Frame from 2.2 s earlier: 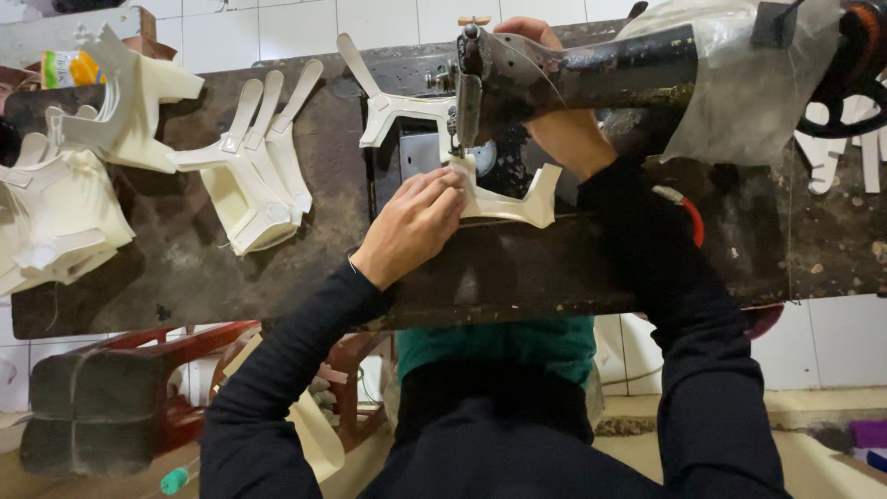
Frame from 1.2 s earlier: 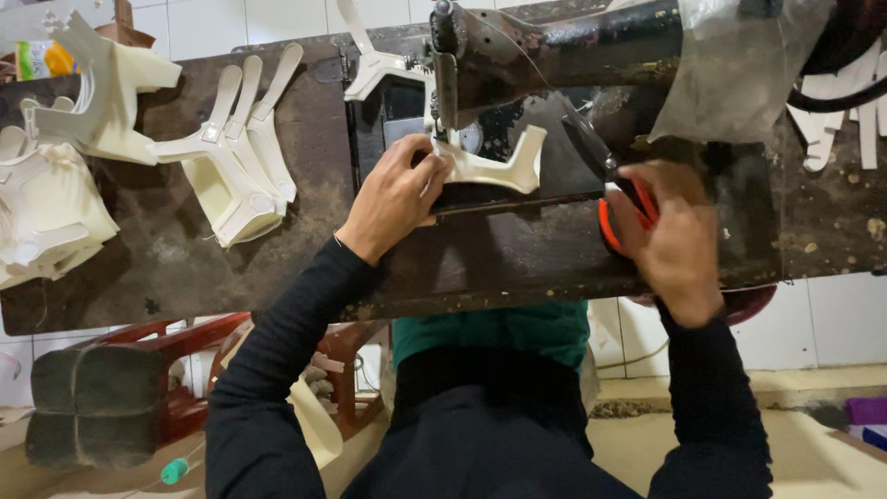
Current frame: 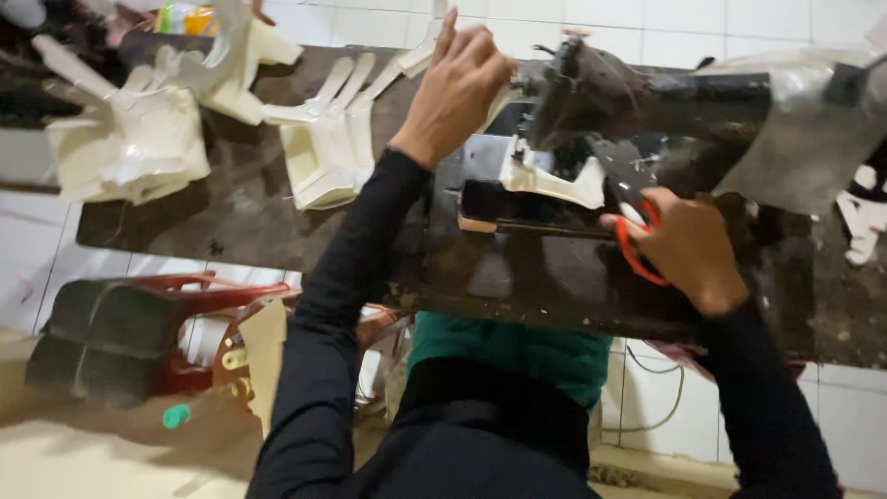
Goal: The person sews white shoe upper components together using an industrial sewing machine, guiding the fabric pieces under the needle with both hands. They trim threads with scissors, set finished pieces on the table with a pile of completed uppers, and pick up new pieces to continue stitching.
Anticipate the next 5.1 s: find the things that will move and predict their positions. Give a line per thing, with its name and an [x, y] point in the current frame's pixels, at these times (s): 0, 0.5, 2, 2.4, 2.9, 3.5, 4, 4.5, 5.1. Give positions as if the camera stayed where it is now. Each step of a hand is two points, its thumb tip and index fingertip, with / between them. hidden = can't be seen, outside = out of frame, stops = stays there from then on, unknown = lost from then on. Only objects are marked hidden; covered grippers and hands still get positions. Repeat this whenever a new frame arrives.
red-handled scissors: [631, 222] [657, 236] [679, 229] stops
white shoe upper with strap: [419, 60] [338, 122] stops
white Y-shaped shoe upper piece: [549, 184] [549, 184] [561, 174] [564, 166] [573, 175] [540, 192] [543, 189] [533, 192] [531, 188]
left hand: [501, 82]/[505, 76] [345, 148]/[313, 138] [528, 190]/[542, 159] [535, 184]/[542, 166] [560, 191]/[565, 171] [549, 226]/[560, 195] [545, 224]/[556, 194] [517, 219]/[529, 202] [503, 220]/[521, 194]
right hand: [606, 221]/[644, 201] [643, 246]/[682, 220] [564, 212]/[572, 173] [557, 181]/[561, 165] [561, 189]/[563, 174] [575, 151]/[580, 153] [577, 169]/[559, 162] [568, 162]/[560, 162] [554, 236]/[545, 219]

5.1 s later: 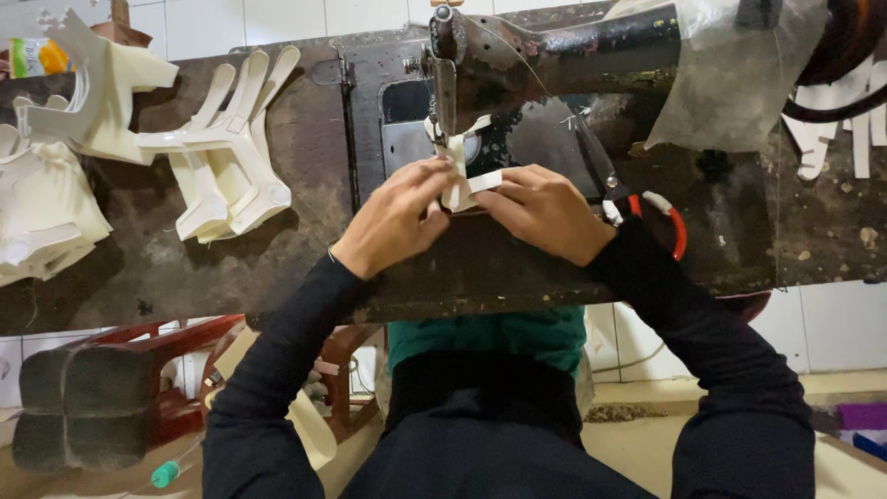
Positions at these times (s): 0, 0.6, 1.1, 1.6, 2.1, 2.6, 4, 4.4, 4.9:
white Y-shaped shoe upper piece: [459, 169] [453, 171] [454, 166] [456, 162] [468, 134] [440, 158] [425, 160] [414, 153] [380, 103]
left hand: [439, 207]/[450, 178] [453, 211]/[460, 189] [444, 197]/[451, 178] [431, 183]/[446, 161] [446, 176]/[437, 159] [441, 162]/[431, 123] [451, 171]/[424, 144] [435, 167]/[420, 141] [430, 150]/[418, 135]
right hand: [496, 213]/[482, 197] [495, 213]/[492, 196] [493, 198]/[480, 177] [488, 191]/[481, 174] [477, 203]/[465, 188] [492, 122]/[494, 136] [484, 124]/[482, 119] [528, 160]/[521, 129] unknown

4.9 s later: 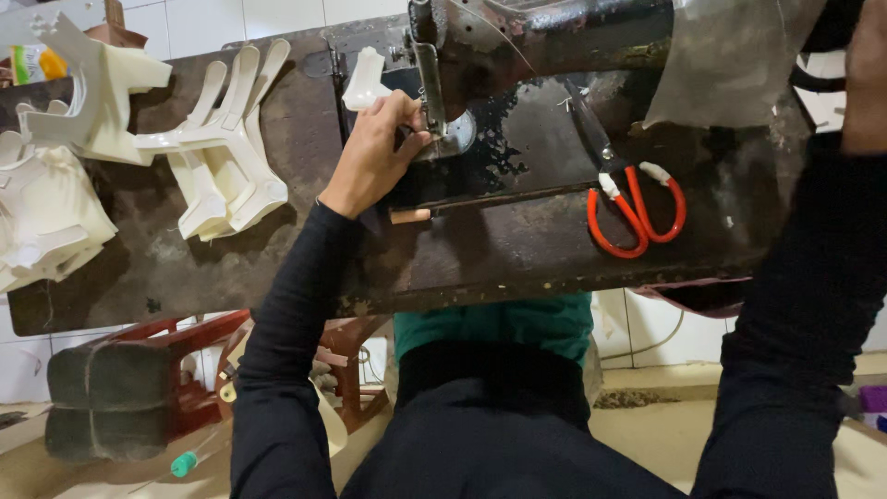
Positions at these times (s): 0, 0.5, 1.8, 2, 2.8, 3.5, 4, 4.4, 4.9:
white Y-shaped shoe upper piece: [374, 91] [389, 97] [388, 107] [388, 107] [388, 107] [388, 107] [368, 88] stops
narrow white strip: hidden hidden outside [856, 223] [477, 253] [465, 220] [481, 162] [482, 212] [480, 187]
left hand: [427, 138]/[413, 123] [363, 100]/[345, 75] [705, 225]/[712, 213] [791, 261]/[839, 236] [487, 225]/[483, 218] [458, 197]/[460, 175] [413, 119]/[408, 100] [413, 129]/[411, 113] [413, 127]/[411, 111]

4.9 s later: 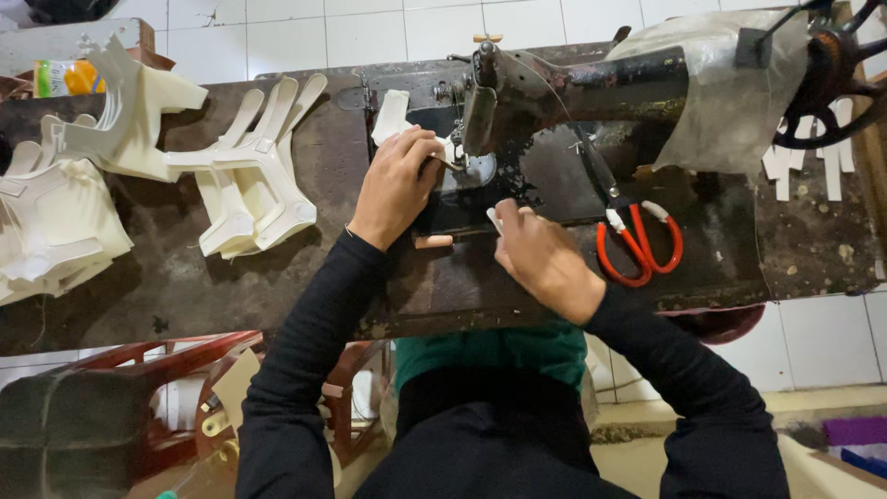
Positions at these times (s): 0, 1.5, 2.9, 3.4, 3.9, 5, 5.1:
white Y-shaped shoe upper piece: [399, 125] [439, 166] [441, 159] [441, 155] [435, 150] [473, 220] [492, 208]
narrow white strip: [495, 220] [481, 174] [498, 171] [483, 165] [477, 164] hidden hidden
left hand: [436, 163]/[437, 149] [457, 214]/[455, 192] [446, 203]/[451, 181] [444, 197]/[448, 180] [447, 192]/[451, 174] [453, 182]/[442, 168] [457, 192]/[447, 177]
right hand: [498, 237]/[503, 206] [493, 166]/[491, 168] [497, 73]/[485, 43] [499, 178]/[487, 168] [497, 176]/[487, 163] [496, 119]/[496, 86] [514, 96]/[512, 53]

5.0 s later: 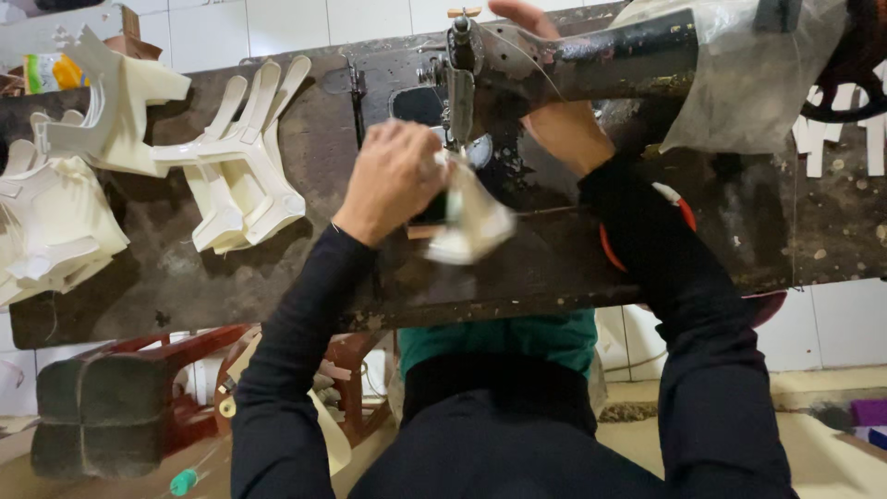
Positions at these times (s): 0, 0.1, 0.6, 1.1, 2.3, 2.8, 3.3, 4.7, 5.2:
white Y-shaped shoe upper piece: [470, 205] [489, 192] [487, 193] [490, 180] [474, 160] [474, 157] [473, 156] [423, 83] [419, 69]
narrow white strip: hidden hidden hidden hidden [443, 154] [446, 153] [445, 152] [456, 169] [454, 159]
left hand: [449, 165]/[436, 150] [453, 175]/[441, 160] [445, 180]/[443, 167] [447, 172]/[441, 163] [431, 155]/[432, 143] [431, 151]/[434, 142] [435, 153]/[431, 141] [449, 179]/[443, 132] [449, 166]/[445, 130]
right hand: [492, 95]/[491, 58] [508, 69]/[505, 20] [502, 116]/[501, 92] [495, 113]/[494, 86] [499, 112]/[498, 105] [501, 113]/[496, 102] [498, 109]/[495, 97] [488, 181]/[471, 163] [511, 124]/[501, 118]

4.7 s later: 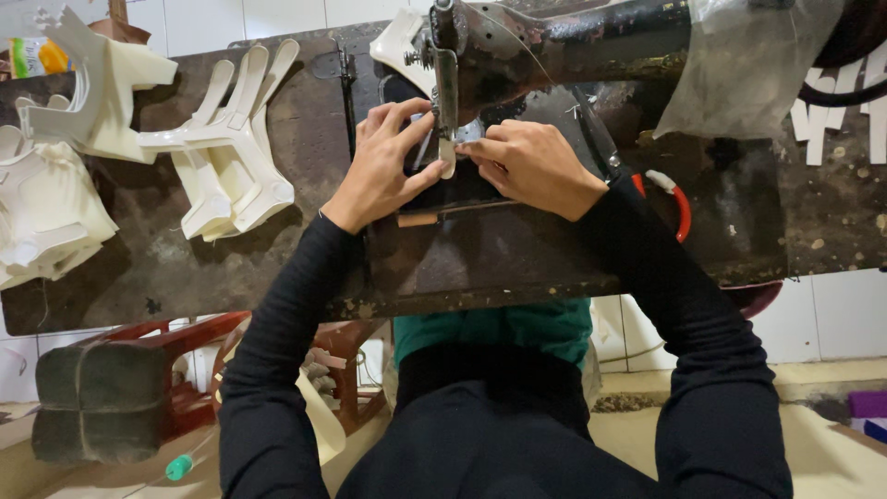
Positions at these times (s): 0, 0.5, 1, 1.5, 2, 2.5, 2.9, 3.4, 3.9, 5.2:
white Y-shaped shoe upper piece: [413, 67] [409, 52] [398, 55] [378, 93] [336, 190] [434, 262] [475, 241] [477, 221] [482, 197] [479, 154]
narrow white strip: [448, 155] [446, 145] [441, 141] [425, 124] [424, 142] [439, 153] [447, 153] [446, 149] [446, 146] hidden
left hand: [441, 166]/[435, 117] [441, 152]/[437, 115] [439, 144]/[439, 118] [437, 155]/[431, 120] [436, 167]/[426, 135] [443, 180]/[437, 150] [457, 186]/[448, 152] [449, 192]/[444, 156] [449, 177]/[429, 131] [439, 140]/[417, 118]
right hand: [480, 167]/[463, 149] [506, 109]/[495, 103] [491, 104]/[486, 104] [491, 112]/[485, 111] [490, 110]/[493, 121] [491, 109]/[489, 110] [491, 111]/[493, 112] [480, 170]/[467, 153] [479, 166]/[462, 151] outside

